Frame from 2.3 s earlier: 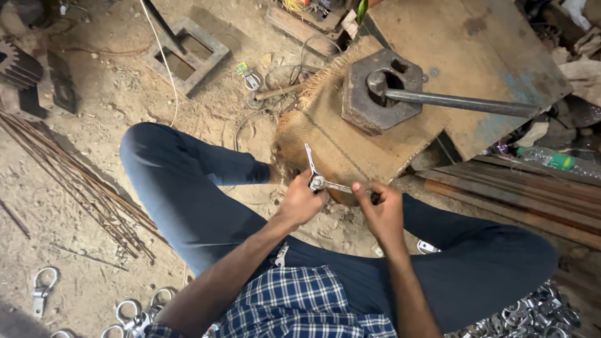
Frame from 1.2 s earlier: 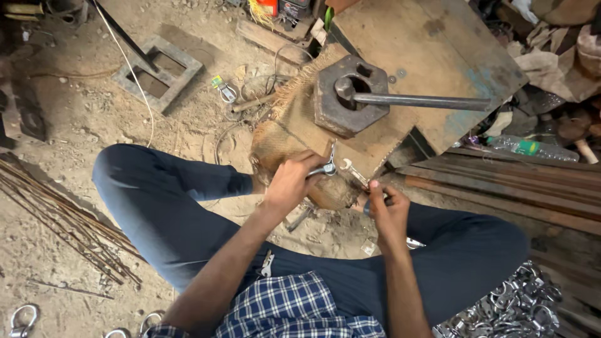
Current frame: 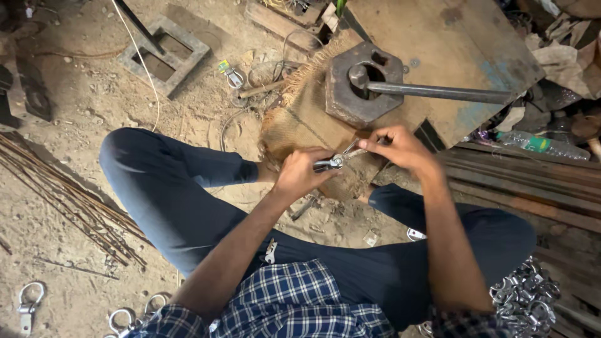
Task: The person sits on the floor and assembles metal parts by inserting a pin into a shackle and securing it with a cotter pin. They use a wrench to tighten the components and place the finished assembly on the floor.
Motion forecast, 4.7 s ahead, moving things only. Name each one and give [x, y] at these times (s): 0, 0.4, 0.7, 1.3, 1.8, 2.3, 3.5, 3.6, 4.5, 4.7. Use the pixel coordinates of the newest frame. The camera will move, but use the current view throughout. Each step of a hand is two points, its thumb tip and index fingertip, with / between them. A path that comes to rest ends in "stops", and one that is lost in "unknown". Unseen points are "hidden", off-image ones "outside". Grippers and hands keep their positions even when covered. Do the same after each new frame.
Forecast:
small steel wrench: [359, 151] [354, 172] [350, 177] [366, 161] [364, 161] [363, 159] [373, 168] [369, 163] [364, 166] [360, 178]
right hand: [362, 146]/[369, 152] [362, 171]/[357, 181] [353, 190]/[347, 189] [377, 162]/[371, 162] [372, 158]/[372, 160] [368, 156]/[370, 154] [390, 170]/[385, 167] [384, 167]/[379, 164] [373, 167]/[364, 161] [366, 183]/[362, 173]

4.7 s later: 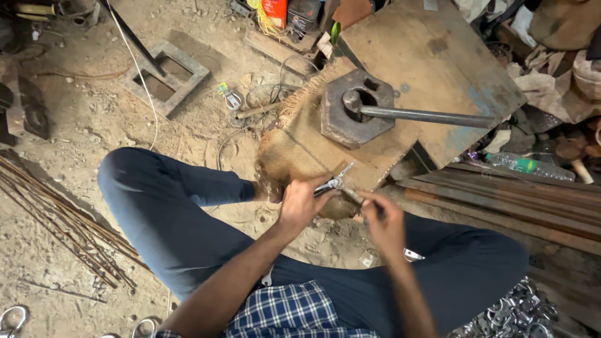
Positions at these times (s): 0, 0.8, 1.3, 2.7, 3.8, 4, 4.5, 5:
small steel wrench: [357, 196] [370, 187] [359, 188] [362, 182] [364, 195] [361, 191] [359, 189] [351, 202]
left hand: [336, 191]/[331, 174] [337, 200]/[339, 183] [340, 194]/[335, 174] [337, 198]/[336, 179] [331, 201]/[334, 182] [332, 205]/[335, 186] [337, 194]/[333, 175] [338, 192]/[338, 174]
right hand: [363, 201]/[359, 192] [377, 191]/[372, 180] [360, 193]/[360, 183] [363, 186]/[366, 178] [366, 201]/[369, 195] [366, 196]/[367, 187] [362, 195]/[365, 188] [351, 211]/[358, 213]

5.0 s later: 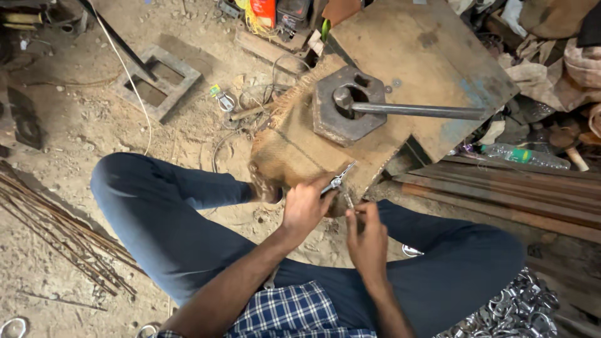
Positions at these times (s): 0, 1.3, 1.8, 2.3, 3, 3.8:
silver shackle with flat tab: [335, 182] [333, 193] [331, 193] [331, 189] [329, 188] [311, 177]
small steel wrench: [349, 202] [355, 184] [352, 182] [354, 193] [342, 207] [352, 180]
left hand: [336, 191]/[336, 174] [329, 202]/[335, 181] [330, 202]/[332, 181] [333, 198]/[332, 179] [329, 199]/[326, 179] [307, 179]/[316, 179]
right hand: [349, 211]/[356, 212] [355, 180]/[363, 175] [349, 180]/[356, 173] [356, 187]/[368, 190] [345, 220]/[349, 215] [357, 195]/[362, 182]

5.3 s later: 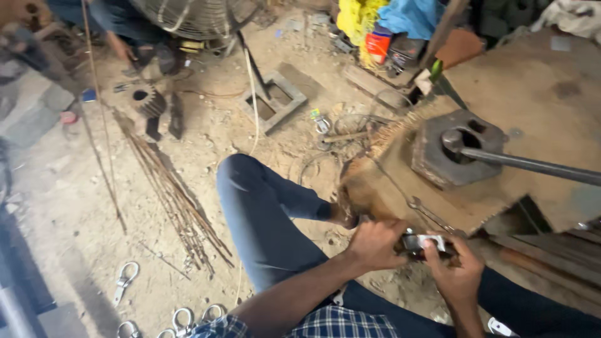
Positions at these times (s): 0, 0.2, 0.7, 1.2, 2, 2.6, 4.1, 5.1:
silver shackle with flat tab: [414, 244] [413, 244] [421, 244] [428, 240] [448, 215] [448, 215] [448, 215] [432, 216]
left hand: [407, 259]/[404, 228] [409, 263]/[407, 229] [397, 231]/[400, 214] [381, 217]/[385, 213] [409, 223]/[409, 204] [419, 250]/[424, 234] [422, 309]/[419, 297] [410, 245]/[411, 195]
right hand: [429, 241]/[433, 233] [433, 237]/[432, 235] [444, 235]/[443, 240] [451, 239]/[448, 237] [386, 258]/[404, 243] [364, 269]/[378, 255] [451, 293]/[396, 266] [437, 235]/[449, 220]

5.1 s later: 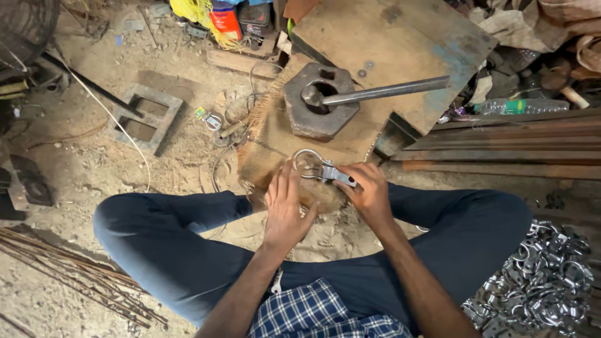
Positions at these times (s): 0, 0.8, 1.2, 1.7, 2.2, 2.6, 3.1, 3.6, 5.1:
silver shackle with flat tab: [326, 171] [289, 163] [295, 155] [296, 148] [295, 142] [289, 143] [294, 142] [289, 146] [291, 166]
metal-handled hammer: [371, 94] [361, 102] [338, 119] [347, 97] [312, 126] [316, 107] [309, 131] [325, 101] [330, 140]
left hand: [319, 205]/[299, 162] [298, 166]/[283, 152] [289, 151]/[296, 157] [285, 141]/[302, 153] [286, 142]/[297, 142] [283, 144]/[294, 148] [287, 144]/[289, 157] [283, 144]/[289, 151] [277, 161]/[292, 166]
right hand: [335, 185]/[339, 168] [370, 112]/[372, 94] [357, 144]/[353, 119] [364, 142]/[363, 111] [333, 156]/[323, 127] [340, 146]/[332, 116] [332, 166]/[319, 137] [347, 145]/[343, 114] [340, 174]/[338, 145]

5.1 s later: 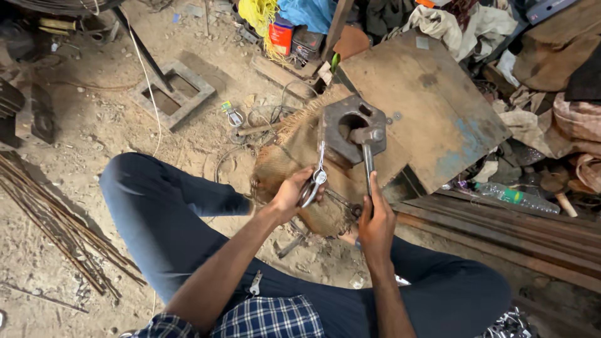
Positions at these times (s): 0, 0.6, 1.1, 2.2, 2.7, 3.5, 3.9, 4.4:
silver shackle with flat tab: [319, 177] [319, 179] [320, 179] [327, 166] [326, 162] [325, 163] [325, 168] [306, 185]
metal-handled hammer: [368, 164] [366, 163] [371, 165] [373, 164] [406, 124] [405, 129] [359, 160] [377, 153]
left hand: [309, 168]/[321, 176] [325, 185]/[321, 177] [320, 172]/[326, 169] [324, 161]/[333, 167] [323, 157]/[331, 167] [323, 158]/[328, 172] [322, 165]/[326, 174] [290, 175]/[318, 178]
right hand: [366, 197]/[375, 170] [366, 203]/[372, 176] [367, 200]/[376, 175] [371, 194]/[379, 172] [401, 172]/[415, 143] [396, 181]/[405, 148] [370, 189]/[371, 162] [389, 187]/[390, 172]

